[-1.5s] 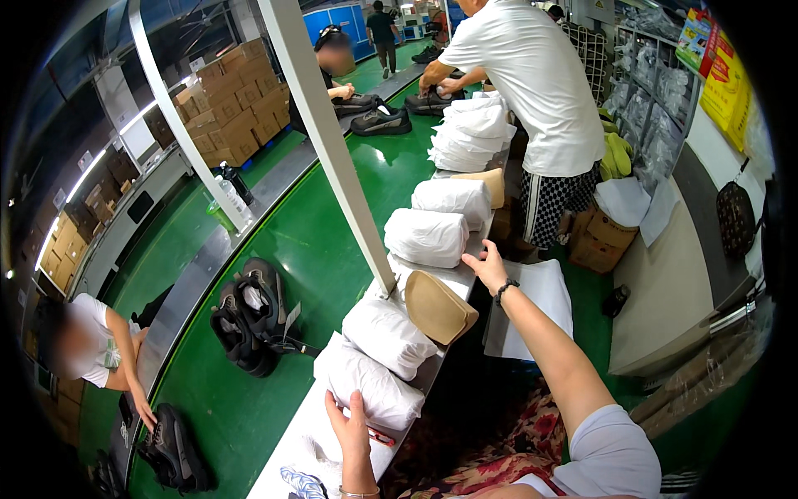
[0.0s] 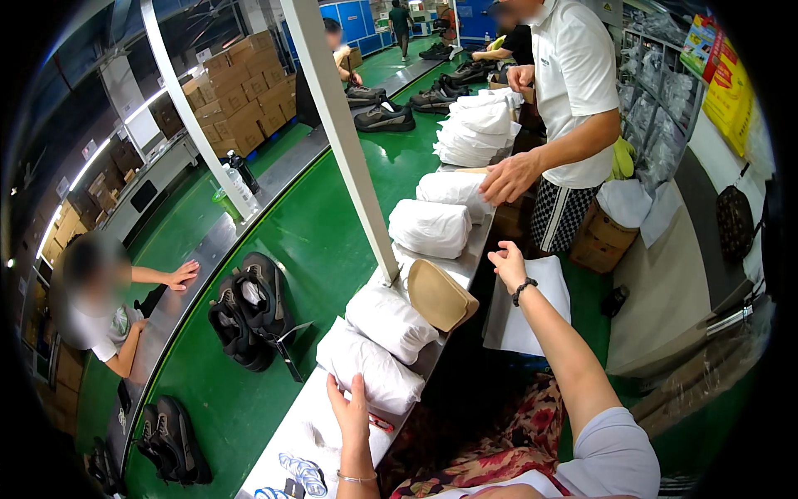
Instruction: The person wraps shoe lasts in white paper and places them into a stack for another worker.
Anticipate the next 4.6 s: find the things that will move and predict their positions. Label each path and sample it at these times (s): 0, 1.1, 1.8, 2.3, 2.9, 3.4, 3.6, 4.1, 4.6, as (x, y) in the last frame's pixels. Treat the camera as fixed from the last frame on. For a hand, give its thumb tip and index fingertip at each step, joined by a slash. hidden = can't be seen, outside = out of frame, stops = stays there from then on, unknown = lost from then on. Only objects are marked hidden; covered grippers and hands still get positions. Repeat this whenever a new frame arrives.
white paper-wrapped shoe last: hidden (453, 197) (453, 197) (453, 197) (453, 197) (456, 190) (459, 188) (461, 185) (538, 150)
left hand: (357, 378)/(335, 372) (358, 373)/(335, 369) (359, 373)/(335, 369) (358, 372)/(334, 368) (355, 376)/(334, 369) (348, 336)/(321, 304) (391, 288)/(386, 247) (429, 191)/(415, 193) (417, 170)/(427, 172)
right hand: (487, 253)/(497, 245) (493, 276)/(494, 269) (487, 245)/(483, 221) (460, 244)/(469, 240) (478, 204)/(494, 188) (472, 203)/(482, 186) (478, 200)/(487, 186) (484, 192)/(489, 184) (566, 171)/(553, 173)

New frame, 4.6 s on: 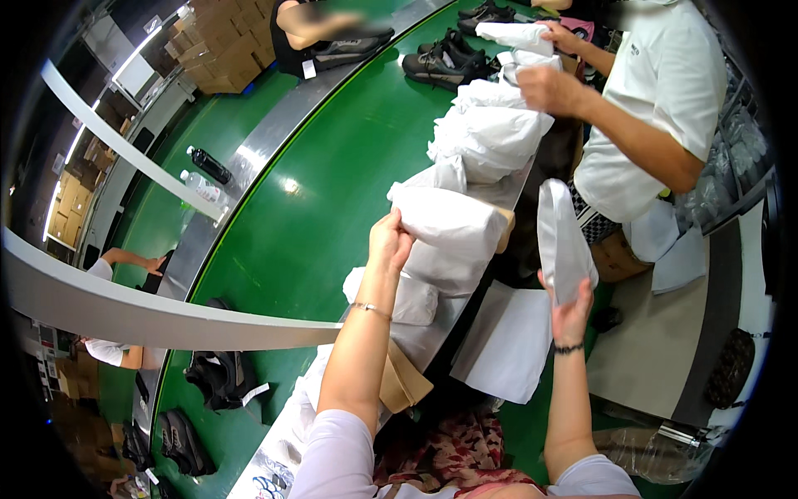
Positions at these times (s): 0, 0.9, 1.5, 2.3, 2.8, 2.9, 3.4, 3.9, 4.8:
white paper-wrapped shoe last: (564, 243) (570, 327) (566, 335) (561, 338) (554, 335) (555, 334) (568, 347) (572, 340) (506, 291)
white paper-wrapped last bundle: (449, 221) (427, 166) (427, 166) hidden hidden hidden hidden hidden hidden
white paper-wrapped shoe last: (515, 37) (537, 167) (433, 223) (413, 232) (373, 295) (381, 295) hidden hidden hidden
tapered white paper-wrapped last: (439, 177) (439, 177) (439, 177) (439, 177) (439, 177) (439, 177) (439, 177) (397, 224) hidden
left hand: (394, 205)/(409, 202) (507, 149)/(508, 151) (445, 248)/(418, 196) (439, 240)/(429, 200) (423, 310)/(430, 275) (413, 319)/(425, 290) (412, 191)/(400, 171) (389, 192)/(395, 199) (379, 247)/(355, 234)
right hand: (588, 280)/(575, 258) (588, 356)/(579, 339) (587, 362)/(575, 346) (584, 363)/(574, 350) (578, 360)/(571, 342) (578, 358)/(571, 342) (588, 374)/(583, 358) (592, 367)/(584, 352) (511, 322)/(541, 296)

